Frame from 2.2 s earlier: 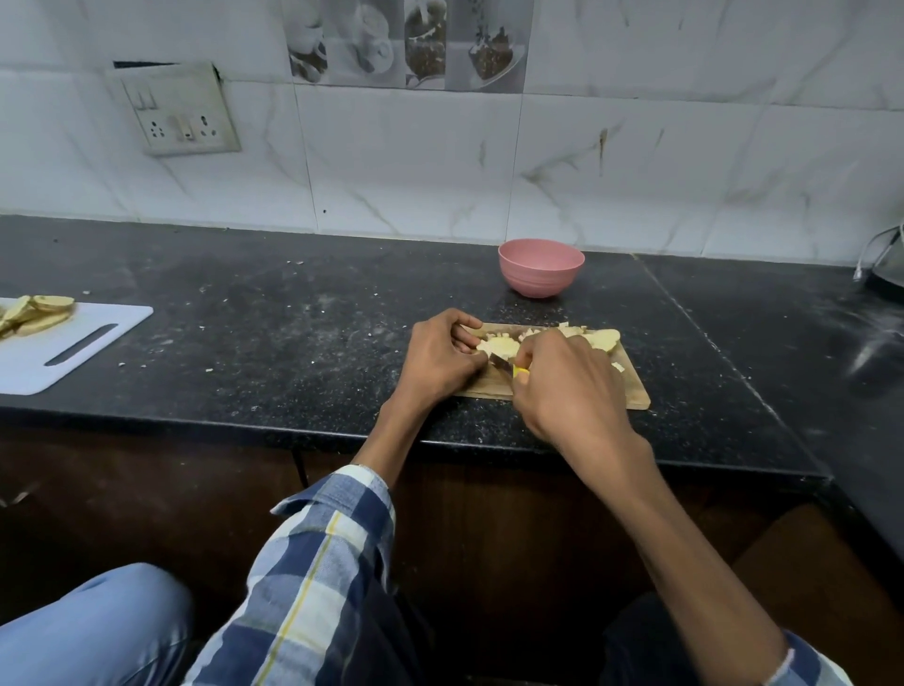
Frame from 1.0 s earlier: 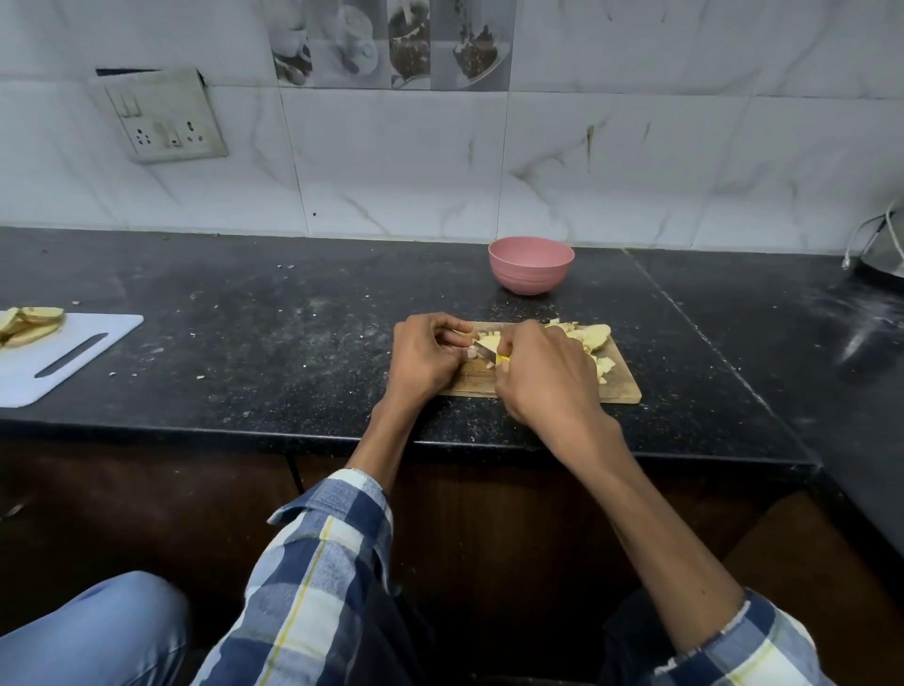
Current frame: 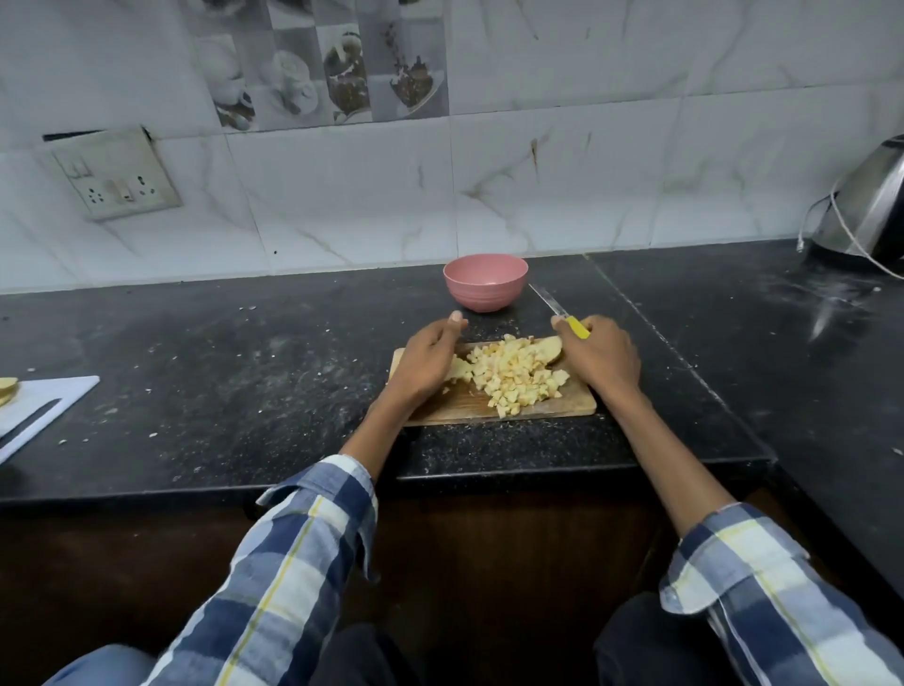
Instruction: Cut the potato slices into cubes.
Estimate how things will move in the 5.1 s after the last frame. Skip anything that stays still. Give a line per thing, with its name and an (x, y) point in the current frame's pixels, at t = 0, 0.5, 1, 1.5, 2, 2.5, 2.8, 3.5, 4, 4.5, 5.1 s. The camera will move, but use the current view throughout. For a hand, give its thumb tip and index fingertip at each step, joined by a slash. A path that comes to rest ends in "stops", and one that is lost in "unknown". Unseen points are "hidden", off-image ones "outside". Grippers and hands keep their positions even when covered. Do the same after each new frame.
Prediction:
yellow-handled knife: (564, 314) (564, 318) (569, 314) (580, 306) (574, 286) (578, 281) (575, 284) (489, 350) (475, 358) (457, 366) (455, 382)
oval potato slice: (545, 348) (548, 349) (553, 343) (564, 340) (552, 327) (555, 320) (532, 309) (438, 376) stops
left hand: (462, 313)/(469, 332) (491, 315)/(499, 326) (496, 303)/(510, 318) (482, 307)/(504, 320) (545, 321)/(536, 315) (534, 326)/(540, 313) (516, 315)/(515, 309) (432, 368)/(436, 369) (440, 378)/(441, 364) stops
right hand: (558, 316)/(574, 349) (549, 328)/(561, 346) (563, 324)/(566, 346) (581, 331)/(558, 330) (557, 307)/(555, 304) (562, 301)/(563, 298) (567, 284)/(561, 301) (500, 342)/(494, 328) (484, 365)/(485, 352) (462, 368)/(467, 359) (457, 388)/(462, 366)

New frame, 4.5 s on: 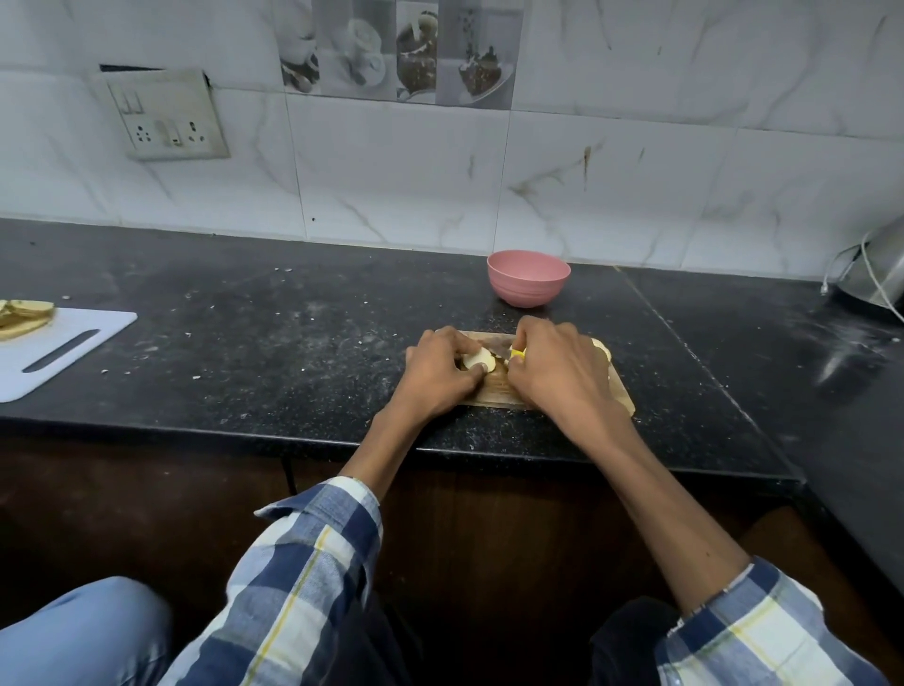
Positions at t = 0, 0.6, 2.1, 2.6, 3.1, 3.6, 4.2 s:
yellow-handled knife: (511, 352) (512, 366) (499, 350) (500, 369) (490, 351) (503, 373) (481, 353)
left hand: (483, 363)/(481, 349) (485, 363)/(478, 348) (469, 371)/(471, 361) (469, 369)/(470, 359) (461, 370)/(466, 363) stops
right hand: (517, 354)/(520, 346) (514, 372)/(518, 352) (502, 357)/(501, 344) (507, 374)/(510, 350) (494, 357)/(494, 344) (511, 382)/(511, 355) (483, 360)/(488, 343)

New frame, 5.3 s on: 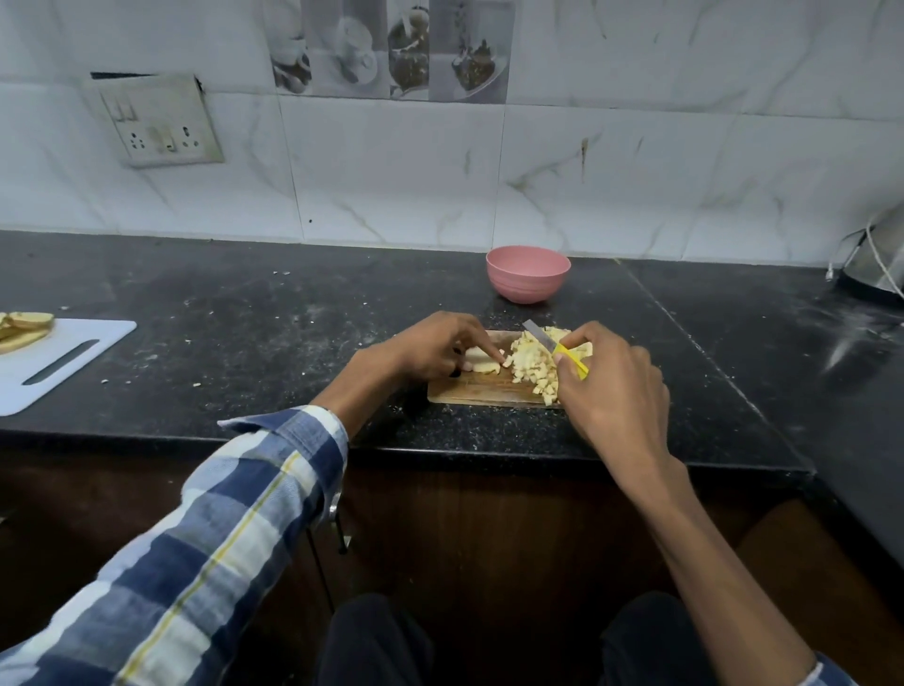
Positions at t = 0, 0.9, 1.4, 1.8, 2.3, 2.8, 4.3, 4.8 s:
yellow-handled knife: (557, 348) (531, 368) (519, 367) (522, 364) (521, 359) (518, 356) (508, 381) (520, 367)
left hand: (463, 369)/(500, 359) (485, 366)/(476, 354) (482, 367)/(474, 358) (491, 362)/(479, 355) (472, 374)/(465, 348) (486, 364)/(477, 351) (476, 365)/(477, 368) (486, 362)/(486, 356)
right hand: (560, 354)/(566, 340) (539, 371)/(542, 358) (527, 371)/(528, 351) (528, 368)/(531, 349) (531, 360)/(526, 342) (527, 358)/(525, 338) (515, 387)/(516, 366) (523, 371)/(526, 351)

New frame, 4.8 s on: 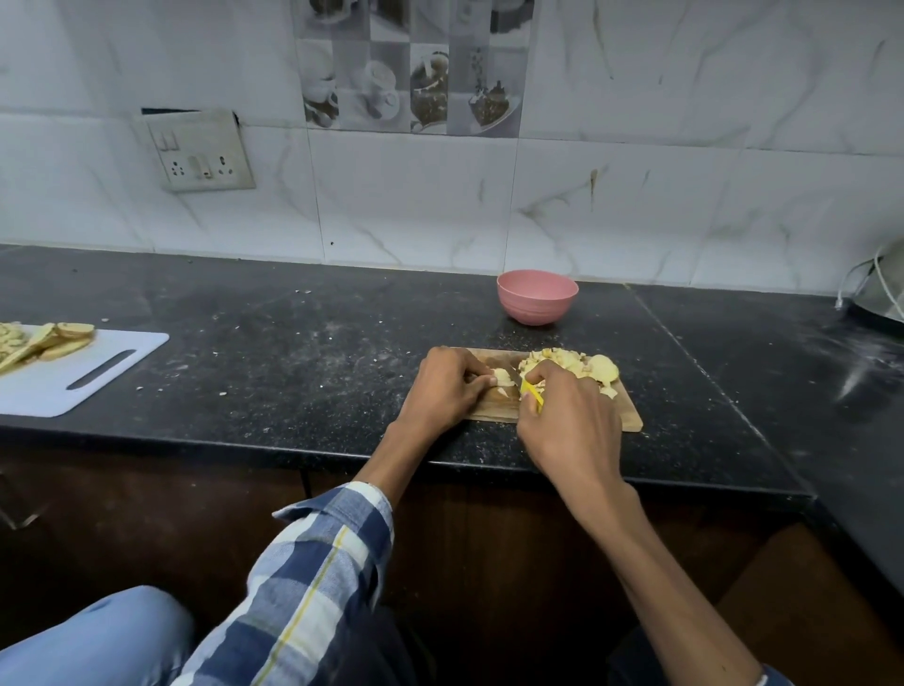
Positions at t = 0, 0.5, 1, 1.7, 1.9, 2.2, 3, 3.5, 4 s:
yellow-handled knife: (525, 385) (508, 375) (517, 398) (504, 388) (512, 395) (502, 379) (500, 378) (492, 385) (523, 383)
left hand: (494, 380)/(494, 375) (485, 386)/(484, 373) (480, 384)/(482, 393) (473, 382)/(483, 383) (480, 379)/(483, 376) (471, 383)/(475, 370) (470, 382)/(475, 374) (472, 382)/(476, 379) (473, 377)/(479, 371)
right hand: (528, 389)/(531, 369) (514, 383)/(516, 368) (525, 403)/(528, 386) (510, 394)/(515, 374) (520, 396)/(523, 381) (509, 384)/(510, 366) (507, 381)/(507, 366) (497, 390)/(501, 369) (530, 390)/(528, 374)

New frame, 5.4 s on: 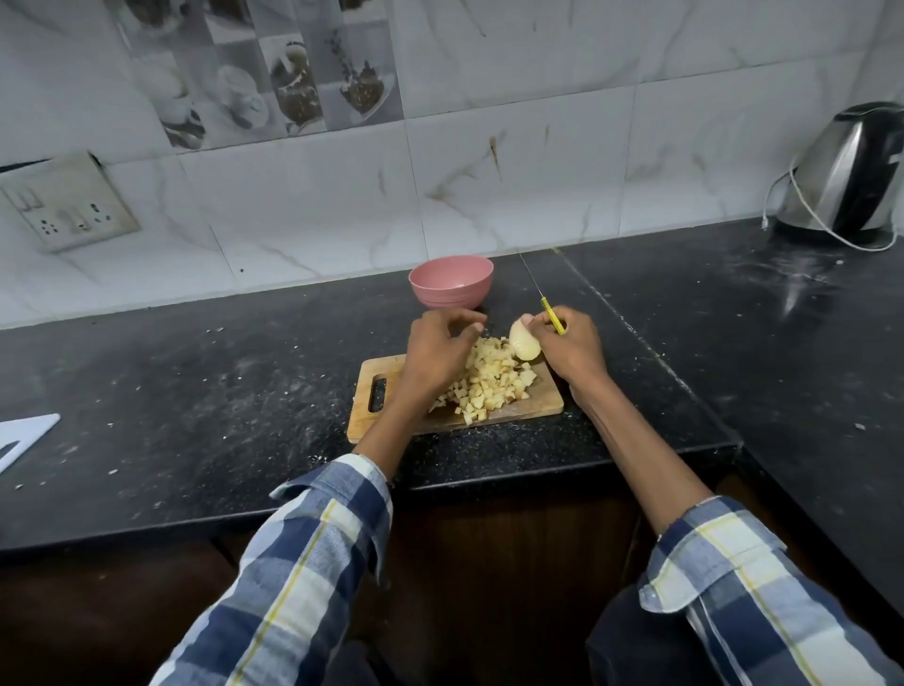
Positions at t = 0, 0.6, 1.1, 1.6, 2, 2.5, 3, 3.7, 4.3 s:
yellow-handled knife: (544, 301) (549, 294) (542, 303) (501, 302) (427, 369) (415, 370) (405, 374) (414, 394) (397, 372)
oval potato slice: (524, 339) (526, 332) (499, 310) (388, 360) (393, 380) stops
left hand: (477, 324)/(482, 318) (529, 339)/(516, 323) (493, 309)/(493, 309) (378, 356)/(384, 347) (393, 380)/(389, 360) (399, 390)/(396, 371) (399, 391)/(400, 376) stops
right hand: (525, 314)/(533, 327) (529, 308)/(532, 320) (537, 313)/(526, 334) (509, 307)/(494, 309) (439, 378)/(438, 363) (424, 366)/(426, 355) (408, 378)/(412, 360) (422, 389)/(422, 378) (401, 379)/(402, 365)

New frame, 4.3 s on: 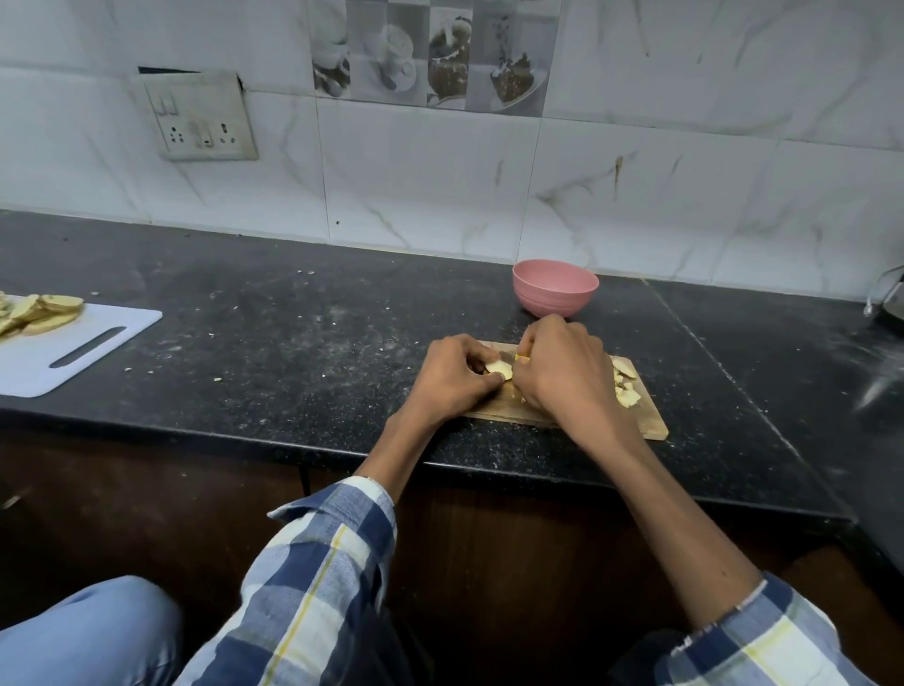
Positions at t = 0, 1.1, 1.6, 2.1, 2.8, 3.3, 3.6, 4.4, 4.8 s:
yellow-handled knife: (518, 358) (514, 356) (520, 380) (520, 364) (504, 369) (511, 391) (521, 397) (594, 355) (595, 359)
left hand: (498, 378)/(496, 364) (493, 376)/(495, 366) (489, 377)/(493, 366) (479, 372)/(486, 365) (475, 375)/(485, 374) (476, 374)/(487, 374) (478, 372)/(488, 371) (497, 372)/(525, 363) (490, 377)/(514, 362)
right hand: (523, 365)/(523, 352) (517, 359)/(520, 349) (530, 384)/(533, 362) (527, 366)/(529, 357) (513, 374)/(516, 357) (520, 395)/(524, 370) (530, 400)/(532, 383) (597, 363)/(598, 353) (598, 365)/(602, 356)

